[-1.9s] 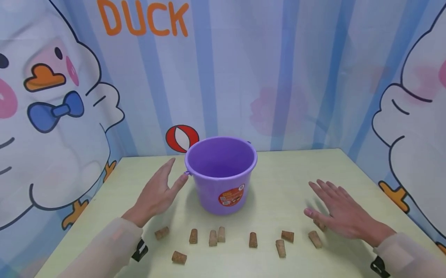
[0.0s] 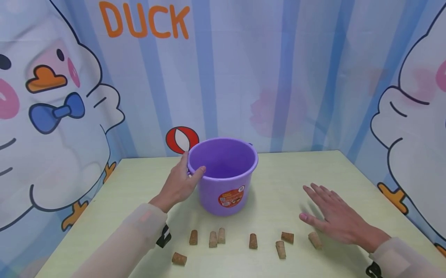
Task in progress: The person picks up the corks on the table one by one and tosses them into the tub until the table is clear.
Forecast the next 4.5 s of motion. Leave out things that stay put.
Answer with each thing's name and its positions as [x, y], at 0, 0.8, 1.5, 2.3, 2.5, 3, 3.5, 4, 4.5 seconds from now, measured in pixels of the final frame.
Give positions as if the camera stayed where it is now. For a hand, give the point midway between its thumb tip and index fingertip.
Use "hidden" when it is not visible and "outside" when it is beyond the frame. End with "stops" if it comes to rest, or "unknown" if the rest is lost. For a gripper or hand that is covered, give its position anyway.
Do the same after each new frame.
purple plastic bucket: [223, 176] [231, 177] [234, 177] [234, 178] [234, 178] [234, 178] [234, 178] hidden hidden

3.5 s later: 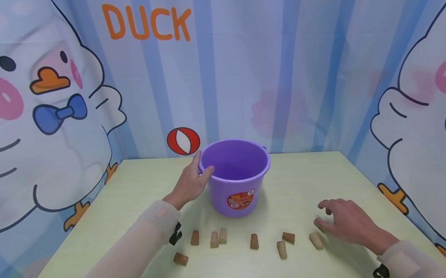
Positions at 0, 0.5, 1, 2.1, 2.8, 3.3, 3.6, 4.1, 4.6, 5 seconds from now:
brown cork: hidden hidden hidden [319, 223] [315, 211] [312, 202] [310, 197] [306, 191] [301, 187] [296, 182]
right hand: [308, 210] [310, 216] [311, 217] [311, 218] [306, 209] [303, 201] [301, 197] [298, 191] [294, 188] [290, 184]

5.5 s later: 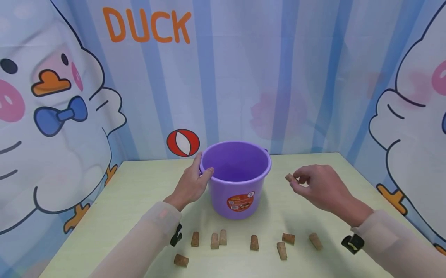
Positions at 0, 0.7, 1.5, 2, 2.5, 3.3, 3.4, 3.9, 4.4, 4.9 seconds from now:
brown cork: [291, 178] [283, 169] [273, 164] [266, 162] [262, 161] [255, 162] [254, 162] hidden hidden hidden
right hand: [285, 180] [278, 173] [268, 166] [262, 163] [258, 163] [252, 163] [251, 163] [253, 162] [255, 161] [260, 162]

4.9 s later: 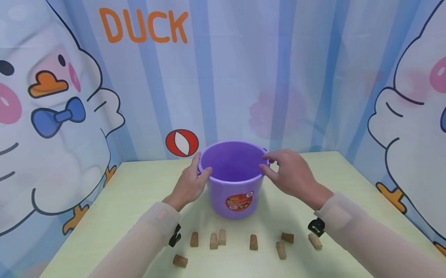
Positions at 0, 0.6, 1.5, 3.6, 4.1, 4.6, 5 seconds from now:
right hand: [258, 161] [267, 163] [277, 175] [300, 213] [304, 222] [307, 229] [309, 231]

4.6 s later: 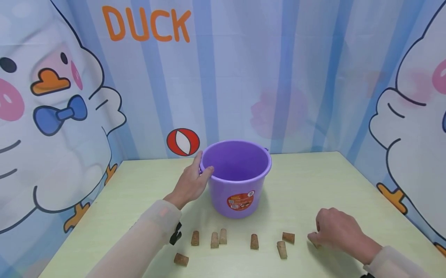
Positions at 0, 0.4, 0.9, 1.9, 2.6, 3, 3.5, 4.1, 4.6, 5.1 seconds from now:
light tan cork: [316, 242] [314, 242] [314, 241] [306, 218] [299, 203] [296, 196] [291, 188] [284, 172] [278, 166] [273, 161]
right hand: [308, 229] [310, 231] [311, 231] [299, 215] [290, 201] [287, 194] [283, 186] [277, 172] [272, 168] [268, 162]

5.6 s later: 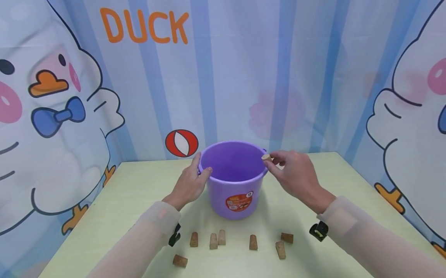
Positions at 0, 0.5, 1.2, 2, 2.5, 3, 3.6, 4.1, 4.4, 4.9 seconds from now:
light tan cork: [267, 158] [260, 158] [253, 161] hidden hidden hidden hidden hidden hidden hidden
right hand: [262, 159] [256, 160] [249, 163] [250, 161] [252, 161] [258, 162] [268, 169] [270, 178] [271, 181] [274, 190]

